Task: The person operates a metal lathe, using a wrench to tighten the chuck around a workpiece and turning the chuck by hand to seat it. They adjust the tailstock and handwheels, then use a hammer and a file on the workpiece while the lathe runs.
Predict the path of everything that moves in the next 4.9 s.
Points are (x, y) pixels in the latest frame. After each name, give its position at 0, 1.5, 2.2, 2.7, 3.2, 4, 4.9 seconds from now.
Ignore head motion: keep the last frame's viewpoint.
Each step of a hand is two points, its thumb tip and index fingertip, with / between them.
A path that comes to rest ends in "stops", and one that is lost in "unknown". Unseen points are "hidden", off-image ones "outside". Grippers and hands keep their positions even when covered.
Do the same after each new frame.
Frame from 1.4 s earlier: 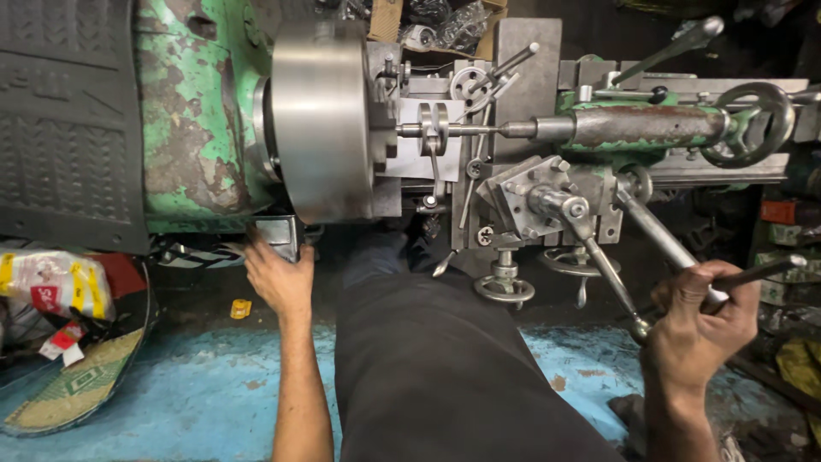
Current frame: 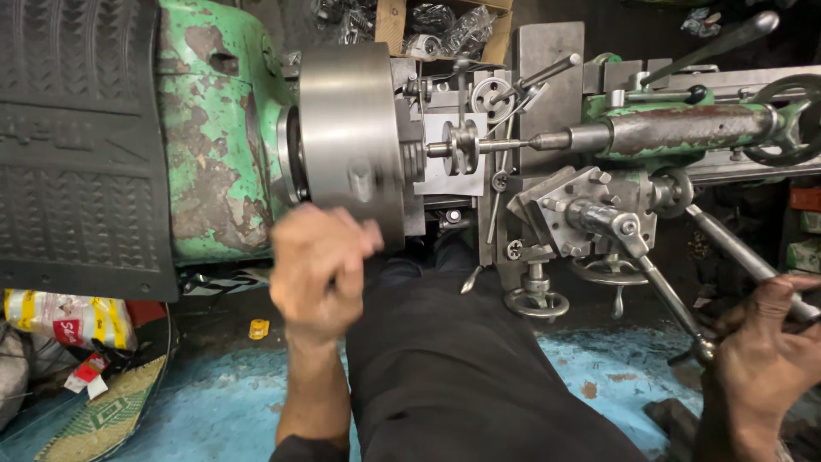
steel T-handle chuck key: (757, 269) (754, 282) (762, 283) (632, 309) (417, 297) (395, 315) (428, 330)
round steel lathe chuck: (351, 146) (351, 159) (355, 160) (362, 165) stops
left hand: (362, 245)/(364, 243) (313, 165)/(288, 124) (369, 244)/(353, 233) (360, 256)/(319, 236) (348, 336)/(323, 327) (286, 383)/(321, 346) unknown
right hand: (777, 279)/(766, 283) (785, 297)/(754, 316) (780, 300)/(773, 308) (620, 346)/(622, 335) (431, 317)/(407, 314) (497, 325)/(437, 300) (497, 367)/(475, 340)

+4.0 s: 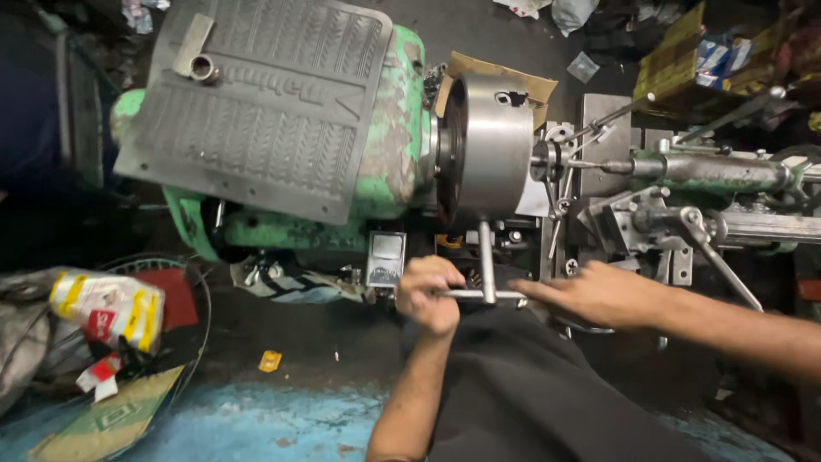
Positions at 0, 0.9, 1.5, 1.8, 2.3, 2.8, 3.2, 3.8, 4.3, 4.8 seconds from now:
steel T-handle chuck key: (488, 272) (499, 307) (561, 339) outside (769, 287) (773, 294) (760, 291) (765, 292) (772, 295) (772, 294)
right hand: (563, 304)/(512, 277) (566, 338)/(545, 315) (592, 349)/(561, 328) (767, 312)/(787, 335) (754, 299)/(761, 328) (755, 309)/(760, 337) (748, 311)/(759, 337) (751, 304)/(761, 331) (757, 308)/(766, 338) (758, 300)/(765, 325)

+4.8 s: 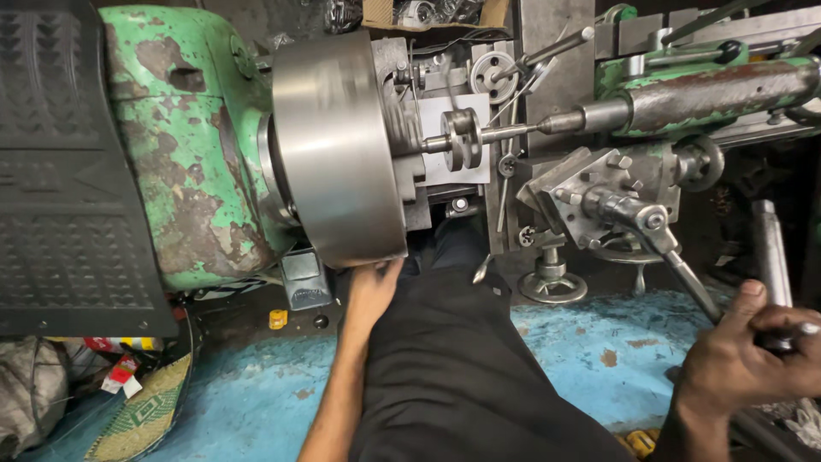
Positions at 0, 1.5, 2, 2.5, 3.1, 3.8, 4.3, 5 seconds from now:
left hand: (399, 256)/(391, 250) (398, 229)/(390, 215) (453, 321)/(456, 286) (310, 161)/(303, 119) (316, 223)/(287, 177) (348, 268)/(338, 269) (310, 216)/(275, 214) (363, 241)/(358, 233)
right hand: (754, 285)/(757, 317) (748, 312)/(746, 331) (750, 310)/(748, 333) (752, 317)/(747, 338) (749, 315)/(741, 341) (748, 319)/(786, 329) (748, 311)/(781, 328) (753, 313)/(754, 346)

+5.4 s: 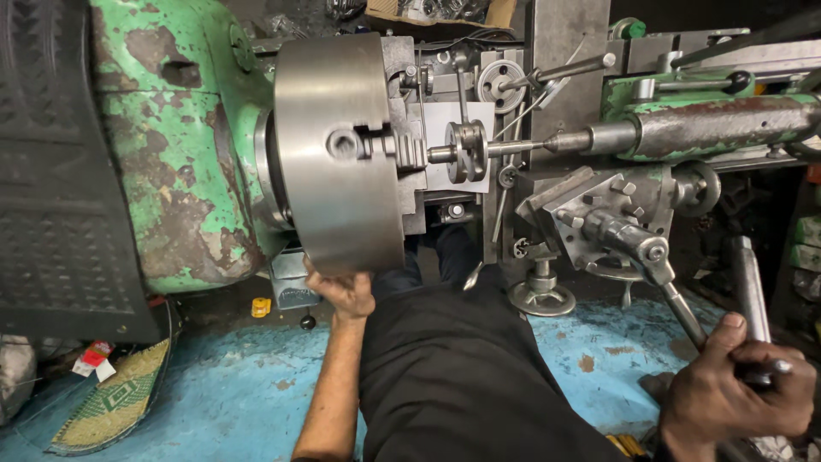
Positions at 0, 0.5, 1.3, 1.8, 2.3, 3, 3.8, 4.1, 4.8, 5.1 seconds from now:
steel T-handle chuck key: (750, 305) (735, 296) (702, 279) (532, 400) (401, 303) (377, 334) (401, 336) (380, 322) (410, 302) (385, 320)
round steel lathe chuck: (339, 155) (342, 135) (335, 127) (347, 123) (362, 152) (359, 160) (359, 160) (359, 160) (360, 140) (351, 164)
left hand: (363, 268)/(339, 253) (339, 182)/(290, 162) (310, 217)/(302, 192) (308, 201)/(305, 191) (305, 269)/(295, 229) outside/(317, 424) (305, 446)/(317, 434) (339, 367)/(344, 367) (337, 234)/(335, 224) (304, 281)/(290, 250)
right hand: (730, 339)/(730, 370) (717, 322)/(721, 358) (692, 291)/(705, 312) (529, 413)/(544, 432) (423, 334)/(405, 326) (469, 322)/(404, 297) (507, 387)/(433, 344) (447, 353)/(382, 327) (445, 327)/(415, 333) (426, 345)/(384, 341)

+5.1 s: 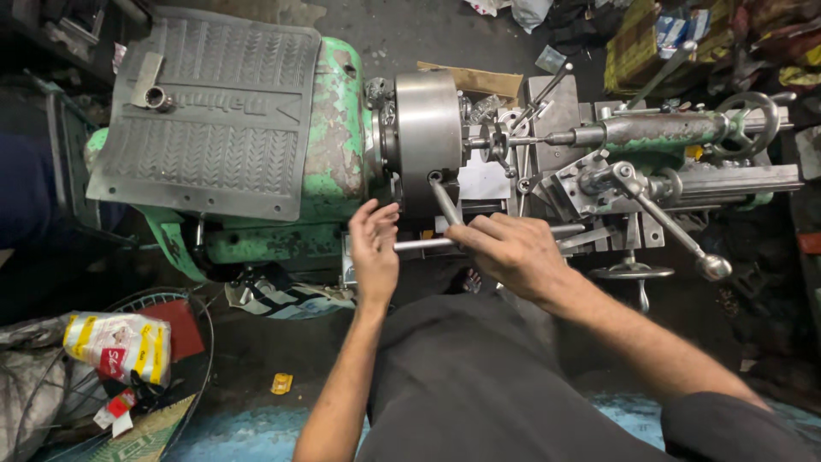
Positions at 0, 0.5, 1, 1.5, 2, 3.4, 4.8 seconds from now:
steel T-handle chuck key: (452, 218) (444, 227) (447, 246) (452, 261) (438, 260) (717, 232) (746, 240)
left hand: (386, 222)/(378, 203) (377, 227)/(400, 222) (379, 260)/(396, 261) (387, 278)/(401, 285) (357, 240)/(384, 249) (364, 278)/(327, 262) (388, 273)/(372, 260)
right hand: (479, 248)/(452, 227) (483, 264)/(436, 231) (537, 310)/(471, 275) (541, 325)/(478, 295) (468, 304)/(434, 278) (714, 257)/(735, 271) (737, 261)/(754, 271)

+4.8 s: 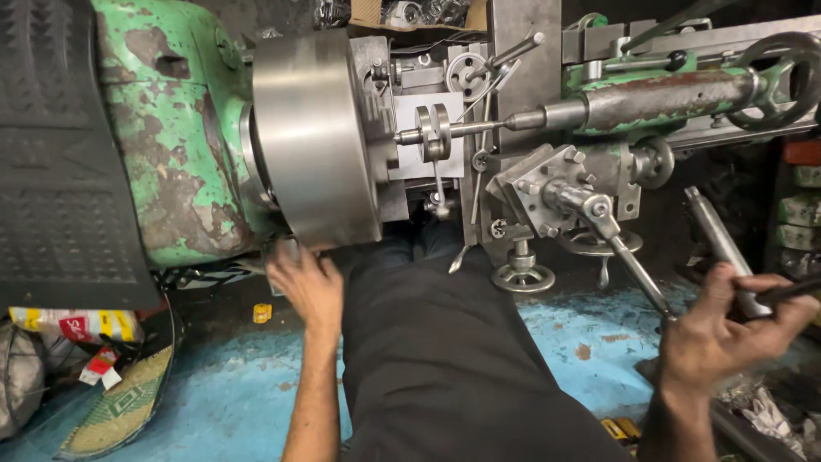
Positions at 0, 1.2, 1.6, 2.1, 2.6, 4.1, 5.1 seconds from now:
steel T-handle chuck key: (729, 257) (710, 257) (709, 257) (704, 259) stops
left hand: (328, 260)/(307, 248) (386, 219)/(377, 202) (388, 225)/(374, 211) (426, 306)/(426, 279) (327, 143)/(310, 92) (318, 263)/(290, 233) (286, 266)/(281, 238)
right hand: (711, 283)/(726, 295) (712, 295)/(717, 301) (710, 299)/(714, 306) (709, 290)/(719, 308) (711, 290)/(714, 298) (719, 303)/(707, 310) (699, 300)/(703, 305)

